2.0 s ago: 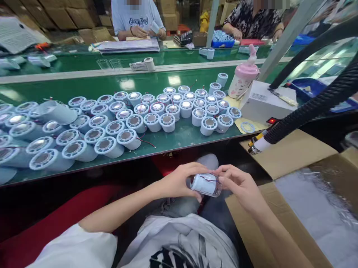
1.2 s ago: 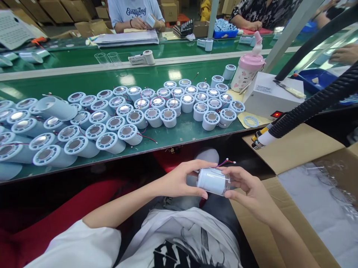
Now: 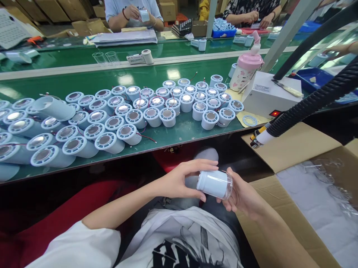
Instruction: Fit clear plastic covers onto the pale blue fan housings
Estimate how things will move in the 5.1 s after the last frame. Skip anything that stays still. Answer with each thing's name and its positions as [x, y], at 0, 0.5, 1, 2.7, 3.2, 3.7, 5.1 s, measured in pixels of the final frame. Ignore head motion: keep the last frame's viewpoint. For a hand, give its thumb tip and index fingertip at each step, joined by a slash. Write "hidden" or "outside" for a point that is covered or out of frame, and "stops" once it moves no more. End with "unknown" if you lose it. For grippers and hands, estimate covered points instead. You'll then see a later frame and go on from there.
pale blue fan housing: [213, 184] [211, 177] [240, 155] hidden [195, 72] stops
clear plastic cover: [218, 185] [216, 179] [242, 158] hidden [194, 75] stops
pale blue fan housing: hidden [167, 105] [167, 105] [167, 105] [144, 133] [174, 163] [210, 175]
clear plastic cover: hidden hidden hidden hidden hidden [259, 178] [217, 177]
left hand: [206, 207]/[220, 171] [209, 194]/[214, 163] [238, 160]/[242, 138] unknown
right hand: [224, 166]/[212, 186] [231, 188]/[223, 163] [235, 168]/[248, 157] unknown

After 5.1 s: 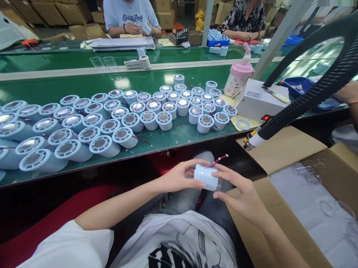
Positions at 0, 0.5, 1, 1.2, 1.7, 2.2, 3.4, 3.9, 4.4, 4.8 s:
pale blue fan housing: [206, 177] [209, 184] [209, 185] [210, 185] [210, 185] [212, 185] hidden [152, 69] stops
clear plastic cover: [212, 179] [214, 184] [215, 185] [216, 185] [217, 186] [218, 186] hidden [154, 74] stops
pale blue fan housing: hidden hidden [148, 132] [148, 132] [148, 132] [148, 132] [148, 132] [126, 135] [168, 152] [197, 185]
left hand: [207, 191]/[213, 166] [204, 205]/[219, 170] [204, 205]/[219, 171] [203, 205]/[219, 172] [205, 205]/[220, 173] [208, 201]/[217, 169] unknown
right hand: [215, 191]/[213, 178] [221, 194]/[219, 177] [222, 178]/[218, 176] [223, 172]/[218, 179] [220, 171]/[207, 189] [219, 201]/[218, 178] [299, 177]/[301, 173] unknown

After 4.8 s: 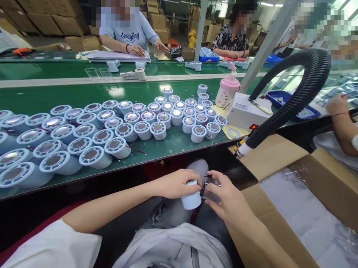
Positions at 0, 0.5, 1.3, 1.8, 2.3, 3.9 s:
pale blue fan housing: [191, 196] [200, 192] [204, 192] [207, 196] [207, 196] [212, 198]
clear plastic cover: [211, 188] [209, 195] [210, 194] [212, 198] [212, 197] [214, 200]
left hand: [202, 191]/[203, 192] [204, 215]/[211, 182] [204, 209]/[211, 178] [203, 221]/[217, 182] [202, 219]/[215, 180] [204, 224]/[218, 182]
right hand: [210, 197]/[204, 193] [211, 187]/[217, 199] [215, 207]/[214, 189] [220, 201]/[216, 188] [221, 191]/[215, 189] [220, 212]/[215, 185]

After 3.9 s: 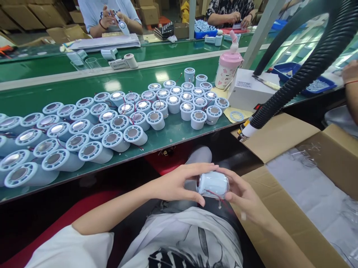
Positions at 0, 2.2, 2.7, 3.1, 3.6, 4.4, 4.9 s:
pale blue fan housing: [213, 185] [159, 72] stops
clear plastic cover: [215, 186] [160, 74] stops
pale blue fan housing: [135, 136] [168, 162] [192, 187] [201, 175] [205, 180] [210, 188] [211, 189]
clear plastic cover: hidden [278, 179] [212, 175] [212, 180] [211, 182] [215, 189] [216, 190]
left hand: [206, 209]/[219, 167] [169, 143]/[176, 153] [205, 179]/[205, 182] [207, 196]/[211, 169] [207, 196]/[211, 166] [203, 209]/[219, 173] [203, 210]/[219, 172]
right hand: [222, 196]/[216, 170] [287, 171]/[265, 170] [209, 182]/[205, 179] [215, 173]/[215, 185] [215, 196]/[212, 178] [222, 189]/[218, 176] [224, 175]/[217, 181]

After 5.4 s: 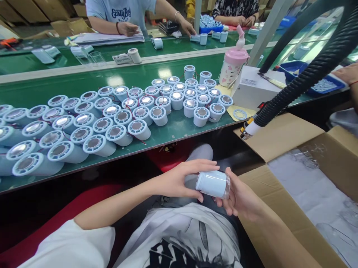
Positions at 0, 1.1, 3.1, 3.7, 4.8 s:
pale blue fan housing: [211, 184] [211, 185] [185, 68] stops
clear plastic cover: [216, 185] [215, 186] [185, 71] stops
pale blue fan housing: [139, 130] [139, 130] [161, 159] [194, 170] [200, 178]
left hand: [204, 206]/[221, 171] [202, 200]/[214, 164] [163, 155]/[169, 149] [204, 188]/[206, 160] [200, 201]/[211, 162]
right hand: [223, 167]/[212, 192] [218, 199]/[213, 173] unknown

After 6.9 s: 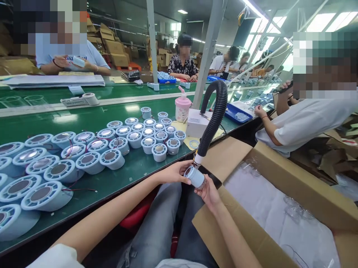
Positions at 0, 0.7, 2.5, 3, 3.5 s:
pale blue fan housing: [195, 176] [180, 211] hidden [102, 124] [102, 124]
clear plastic cover: [197, 179] [185, 212] hidden [103, 126] [103, 126]
pale blue fan housing: hidden hidden [114, 161] [122, 168] [156, 197]
left hand: [192, 187]/[200, 163] [173, 235]/[184, 198] unknown
right hand: [203, 173]/[197, 177] [193, 191]/[186, 209] unknown

